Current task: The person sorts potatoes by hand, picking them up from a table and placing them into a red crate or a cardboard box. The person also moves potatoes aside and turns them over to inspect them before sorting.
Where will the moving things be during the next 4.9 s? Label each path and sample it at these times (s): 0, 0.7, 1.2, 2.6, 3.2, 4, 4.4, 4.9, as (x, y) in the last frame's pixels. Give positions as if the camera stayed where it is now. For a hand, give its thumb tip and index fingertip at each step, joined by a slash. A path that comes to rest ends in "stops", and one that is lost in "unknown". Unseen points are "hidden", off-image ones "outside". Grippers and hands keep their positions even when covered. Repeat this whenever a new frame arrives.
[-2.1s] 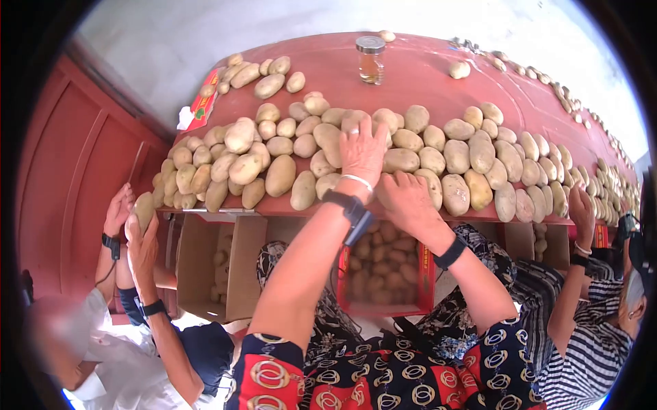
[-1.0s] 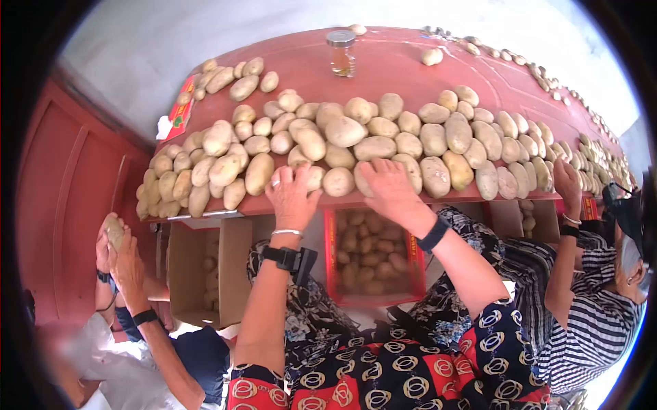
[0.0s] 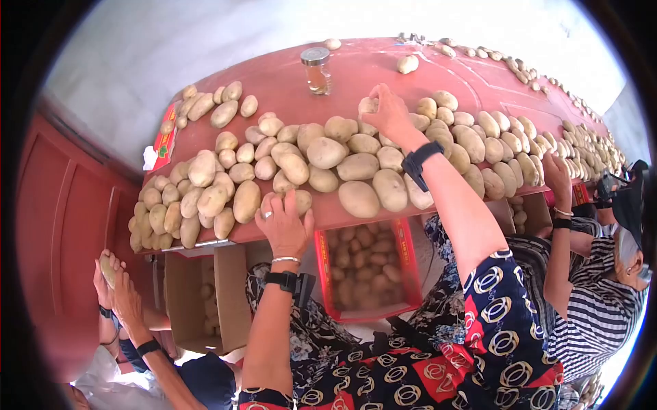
round potato: (370, 108) (362, 122) stops
small oval potato: (299, 201) (291, 205) (312, 188) (407, 122) stops
long narrow potato: (270, 204) (269, 203) (269, 202) (317, 249) (384, 129) stops
plump oval potato: (358, 199) (358, 199) (358, 199) (358, 199) (358, 199) (288, 214) (290, 209) (291, 195)
left hand: (309, 213)/(291, 190) (302, 220)/(285, 196) (289, 224)/(279, 197) (315, 264)/(290, 229) (352, 230)/(338, 201) (306, 214)/(273, 197) (298, 210)/(263, 198) (297, 179)/(278, 172)
right hand: (365, 113)/(373, 96) (303, 216)/(287, 198) (316, 203)/(318, 173) (323, 268)/(304, 245) (389, 135)/(392, 130) (400, 155)/(399, 140) (400, 164)/(398, 148) (414, 176)/(413, 164)

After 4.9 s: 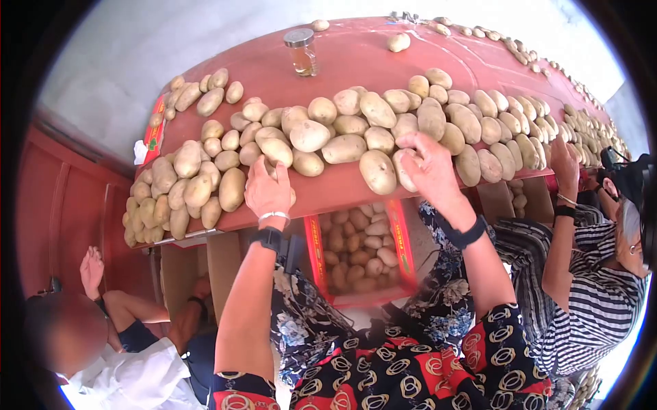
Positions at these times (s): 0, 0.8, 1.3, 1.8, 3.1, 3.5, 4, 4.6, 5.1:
plump oval potato: (275, 180) (283, 196) (283, 199) (285, 200) hidden hidden hidden hidden hidden
oval potato with dark spot: (377, 171) (359, 181) (308, 187) (316, 186) (311, 180) (314, 179) stops
left hand: (280, 164)/(261, 157) (280, 161)/(257, 156) (271, 162)/(255, 150) (277, 166)/(257, 151) (302, 166)/(254, 153) (301, 166)/(253, 146) (298, 164)/(254, 146) (306, 166)/(279, 133) (309, 166)/(285, 139)
right hand: (402, 157)/(400, 144) (365, 192)/(349, 162) (309, 205)/(308, 175) (327, 199)/(324, 172) (322, 190)/(318, 162) (334, 191)/(336, 164) (327, 201)/(336, 179) (396, 180)/(410, 157) (401, 181)/(409, 153)

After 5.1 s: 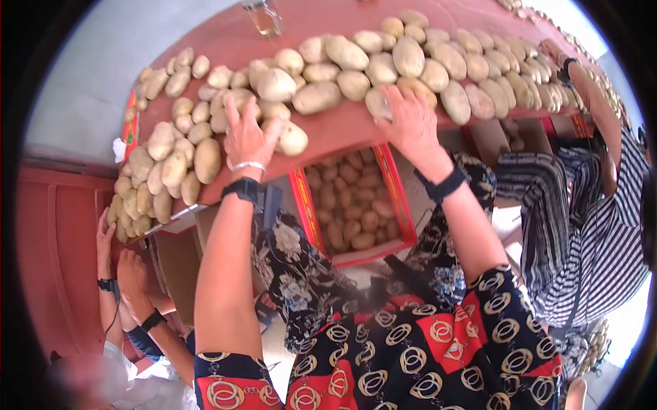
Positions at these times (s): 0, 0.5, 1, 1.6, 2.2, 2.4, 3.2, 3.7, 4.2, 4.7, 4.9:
long narrow potato: (346, 52) (346, 52) (346, 52) (346, 52) (346, 52) (346, 52) (337, 48) (358, 80) (350, 115) stops
smooth oblong potato: hidden hidden hidden (336, 210) (320, 124) stops
right hand: (382, 121)/(386, 90) (352, 205)/(350, 202) (364, 220)/(366, 218) (343, 217)/(333, 197) (333, 142)/(337, 117) (327, 142)/(334, 116) (336, 53)/(344, 34) (361, 80)/(370, 61) (358, 139)/(362, 128) (343, 139)/(343, 116) (323, 145)/(319, 118)

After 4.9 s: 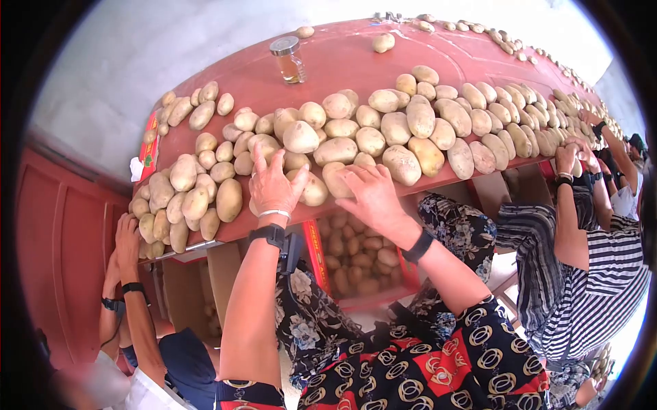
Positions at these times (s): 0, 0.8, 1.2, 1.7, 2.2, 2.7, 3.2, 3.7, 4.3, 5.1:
oval tan potato: hidden hidden hidden hidden (344, 273) (401, 141) (361, 104) stops
left hand: (300, 170)/(279, 152) (262, 168)/(251, 160) (270, 173)/(255, 167) stops
right hand: (343, 199)/(341, 175) (385, 234)/(393, 236) (375, 246)/(378, 243) (380, 261)/(382, 254) (345, 281)/(333, 271) (394, 148)/(387, 122) (358, 100)/(360, 86) (344, 225)/(345, 221) (346, 274)/(345, 274) (339, 252)/(327, 245)

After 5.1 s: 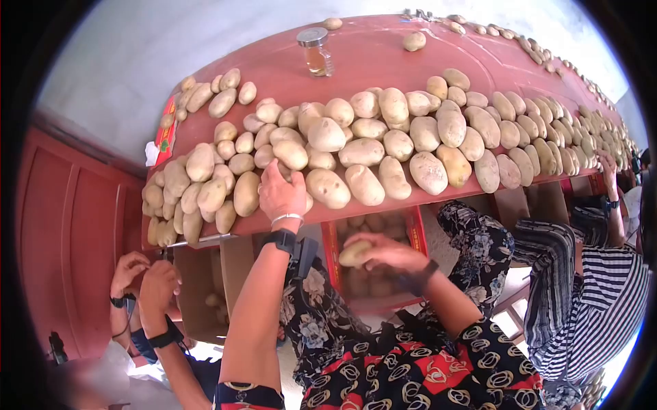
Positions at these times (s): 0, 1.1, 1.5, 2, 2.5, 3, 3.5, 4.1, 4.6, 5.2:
small yellowish potato: (355, 253) (307, 163) (307, 167) (296, 168) stops
plump pale potato: hidden hidden hidden hidden hidden hidden hidden (355, 262) (401, 214) (406, 180)
right hand: (358, 257)/(346, 248) (306, 169)/(317, 148) (318, 168)/(315, 150) (304, 174)/(297, 166) (365, 266)/(368, 269) (375, 267)/(372, 263) (366, 267)/(365, 261) (355, 267)/(340, 258) (404, 175)/(382, 179) (403, 183)/(385, 154)

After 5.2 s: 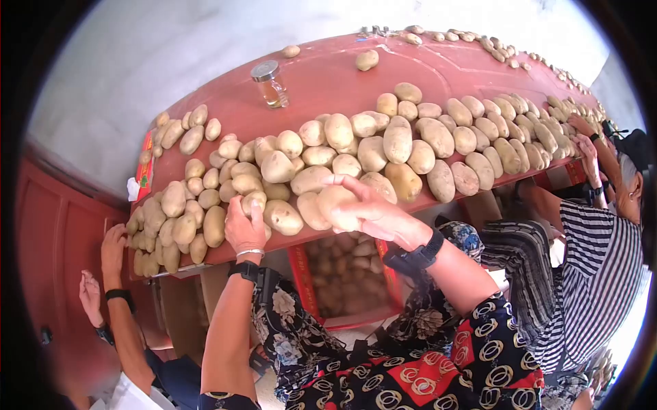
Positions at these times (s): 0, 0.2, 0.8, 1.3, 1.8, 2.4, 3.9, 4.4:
plump pale potato: (339, 206) (335, 190) (367, 128) (368, 132) (369, 130) hidden (375, 135) (375, 135)
right hand: (334, 210)/(323, 183) (335, 213)/(320, 171) (364, 142)/(370, 110) (371, 143)/(365, 117) (367, 147)/(375, 114) (374, 149)/(378, 110) (396, 126)/(402, 104) (462, 122)/(443, 116)

